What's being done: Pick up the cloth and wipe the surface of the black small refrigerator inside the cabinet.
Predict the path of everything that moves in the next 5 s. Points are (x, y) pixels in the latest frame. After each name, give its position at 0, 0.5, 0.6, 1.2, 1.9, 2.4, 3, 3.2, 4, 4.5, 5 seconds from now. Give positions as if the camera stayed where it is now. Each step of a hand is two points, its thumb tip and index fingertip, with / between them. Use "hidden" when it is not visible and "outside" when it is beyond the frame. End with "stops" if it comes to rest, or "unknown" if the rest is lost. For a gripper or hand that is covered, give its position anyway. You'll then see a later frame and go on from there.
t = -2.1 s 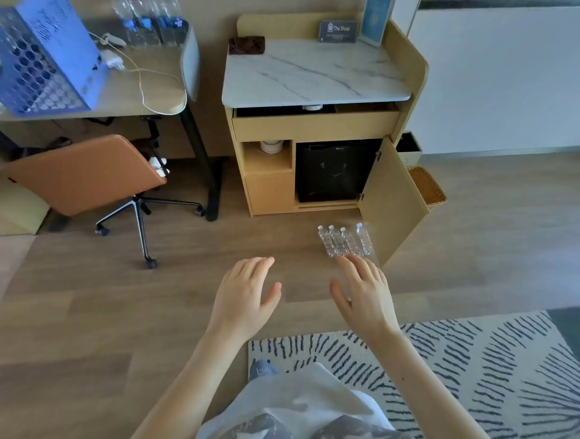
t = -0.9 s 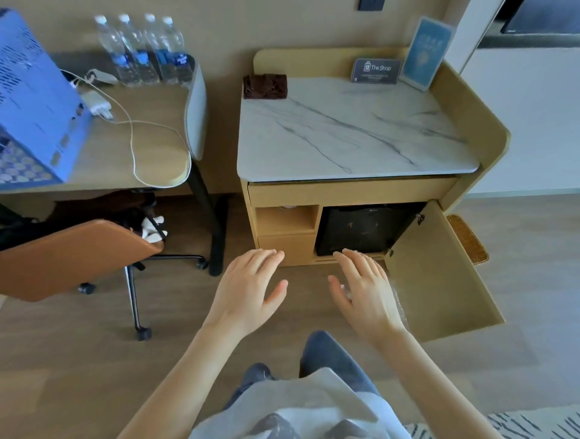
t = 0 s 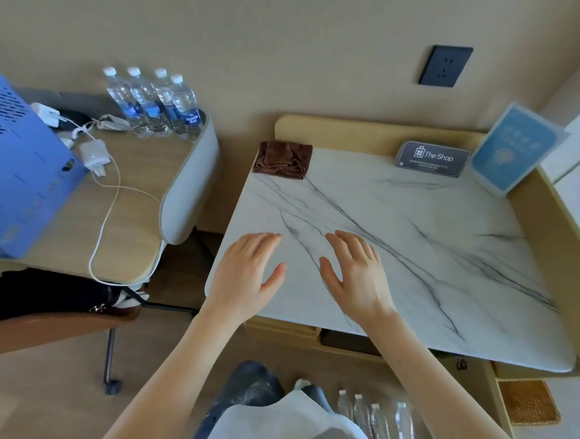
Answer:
brown cloth: (284, 159) (284, 159) (284, 159) (284, 159) (281, 160) (279, 175) (293, 185) (307, 181) (304, 304) outside outside
left hand: (283, 261)/(280, 238) (271, 214)/(271, 203) (268, 199)/(269, 190) (270, 154)/(272, 150) (266, 160)/(268, 159) (260, 174)/(263, 173) (261, 189)/(264, 183) (268, 195)/(270, 185) (262, 313)/(266, 281) outside outside
right hand: (326, 257)/(331, 239) (299, 213)/(306, 205) (298, 199)/(304, 192) (297, 156)/(304, 151) (286, 162)/(290, 146) (286, 185)/(295, 171) (295, 184)/(303, 173) (308, 182)/(318, 166) (304, 305)/(319, 277) outside outside

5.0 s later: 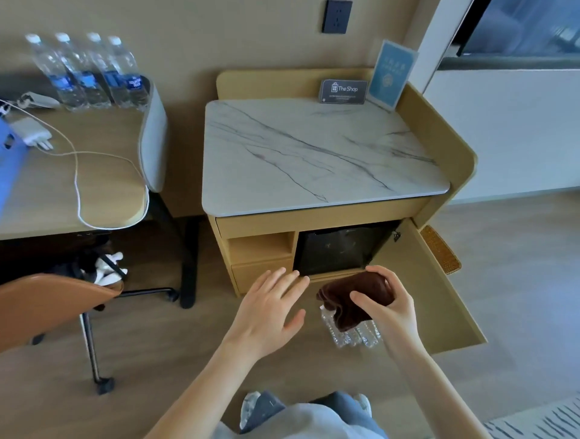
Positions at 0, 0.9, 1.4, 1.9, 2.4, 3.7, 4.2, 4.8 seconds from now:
brown cloth: (353, 297) (408, 236) (346, 271) (361, 263) (369, 245) (365, 237) (359, 240) (354, 243)
left hand: (302, 309)/(304, 282) (369, 261)/(362, 250) (328, 279)/(325, 271) (339, 256)/(340, 244) (354, 239)/(355, 224) (341, 238)/(346, 225) (339, 238)/(343, 225) (318, 237)/(318, 226)
right hand: (351, 296)/(365, 270) (396, 250)/(402, 231) (342, 276)/(345, 264) (357, 259)/(360, 253) (368, 235)/(375, 227) (361, 226)/(366, 221) (357, 227)/(362, 223) (354, 228)/(359, 224)

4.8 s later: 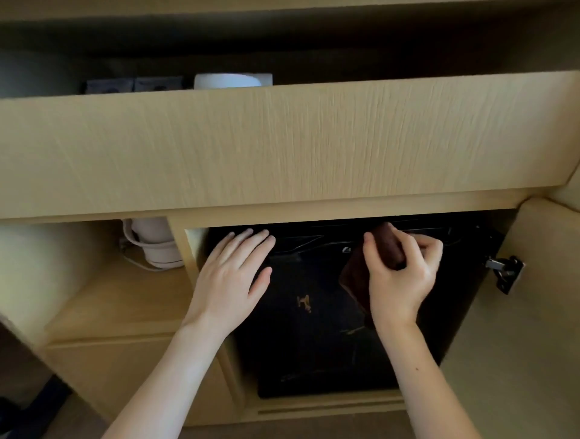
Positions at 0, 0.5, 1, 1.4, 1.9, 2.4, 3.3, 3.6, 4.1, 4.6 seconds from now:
brown cloth: (367, 270) (340, 270) (276, 279) (313, 278) (381, 274) (414, 275) (429, 264) (423, 299) (386, 282) (352, 299)
left hand: (266, 265)/(269, 236) (249, 269)/(246, 235) (237, 272)/(244, 235) (241, 271)/(245, 234) (290, 266)/(296, 237) (332, 262)/(345, 235) (330, 262)/(345, 236) (334, 264)/(347, 237) (285, 267)/(296, 242) (277, 268)/(281, 238)
right hand: (367, 236)/(383, 229) (335, 236)/(351, 232) (266, 247)/(280, 240) (308, 240)/(321, 232) (383, 231)/(390, 231) (415, 239)/(425, 233) (445, 241)/(466, 231) (440, 279)/(456, 270) (396, 260)/(415, 248) (353, 279)/(368, 260)

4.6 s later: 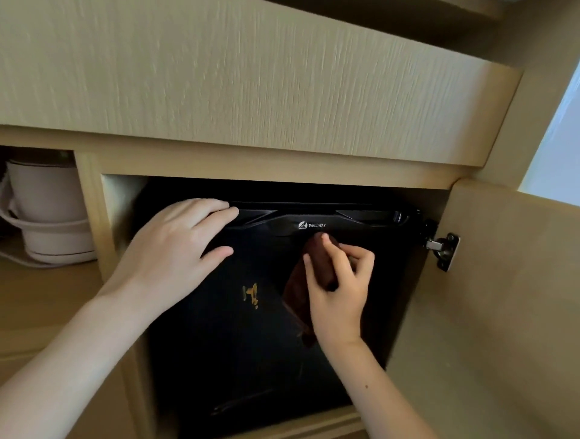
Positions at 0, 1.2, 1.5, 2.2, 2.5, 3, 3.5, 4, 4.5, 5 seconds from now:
brown cloth: (306, 282) (328, 318) (327, 309) (339, 286) (336, 302) (328, 298) (322, 286) (302, 284) (255, 293) (264, 302)
left hand: (220, 249)/(227, 211) (264, 246)/(275, 209) (264, 245)/(275, 207) (263, 246)/(272, 207) (264, 249)/(276, 207) (220, 282)/(228, 247) (221, 280)/(227, 245) (214, 289)/(227, 247) (199, 279)/(207, 238) (189, 280)/(198, 238)
right hand: (307, 259)/(322, 239) (335, 298)/(346, 286) (336, 288)/(347, 280) (348, 264)/(357, 257) (346, 275)/(358, 269) (338, 272)/(352, 266) (332, 258)/(344, 254) (310, 257)/(324, 248) (253, 276)/(266, 255) (265, 278)/(278, 260)

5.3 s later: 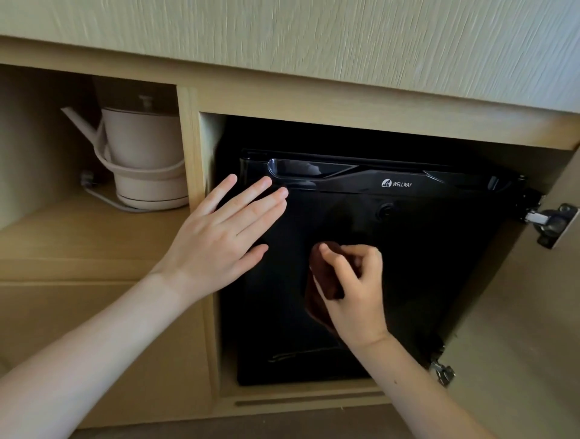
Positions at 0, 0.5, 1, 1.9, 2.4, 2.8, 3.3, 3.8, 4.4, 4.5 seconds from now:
brown cloth: (323, 283) (318, 280) (307, 274) (280, 266) (282, 266) (269, 271) (265, 293) (283, 309) (322, 273) (317, 287)
left hand: (264, 233)/(277, 192) (257, 235)/(269, 198) (245, 232)/(250, 190) (237, 226)/(239, 173) (223, 212)/(244, 166) (220, 208)/(242, 166) (225, 214)/(247, 181) (244, 220)/(248, 180) (273, 228)/(286, 192) (279, 231)/(292, 195)
right hand: (320, 272)/(328, 245) (317, 267)/(327, 239) (308, 256)/(316, 233) (279, 251)/(285, 223) (281, 250)/(288, 222) (270, 261)/(266, 232) (271, 283)/(261, 259) (288, 294)/(280, 269) (320, 250)/(328, 231) (317, 266)/(317, 246)

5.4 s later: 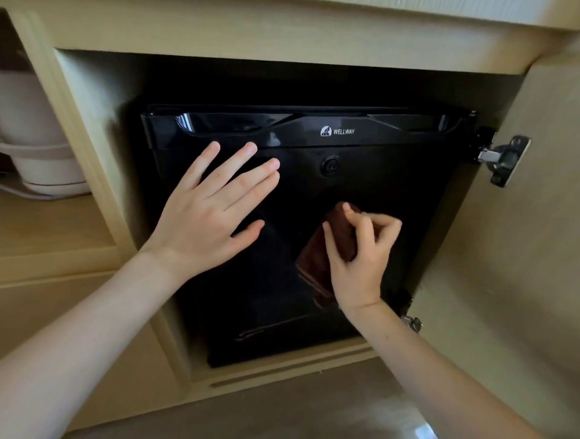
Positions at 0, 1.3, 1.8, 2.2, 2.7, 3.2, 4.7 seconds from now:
brown cloth: (324, 252) (381, 218) (389, 226) (404, 210) (369, 218) (372, 236) (390, 234)
left hand: (258, 206)/(266, 163) (298, 203)/(303, 164) (307, 204)/(316, 168) (305, 207)/(312, 171) (303, 208)/(311, 172) (298, 211)/(308, 175) (299, 209)/(308, 175)
right hand: (330, 227)/(346, 214) (402, 180)/(412, 176) (414, 191)/(423, 189) (431, 167)/(441, 167) (386, 184)/(399, 177) (393, 200)/(408, 202) (409, 200)/(420, 211)

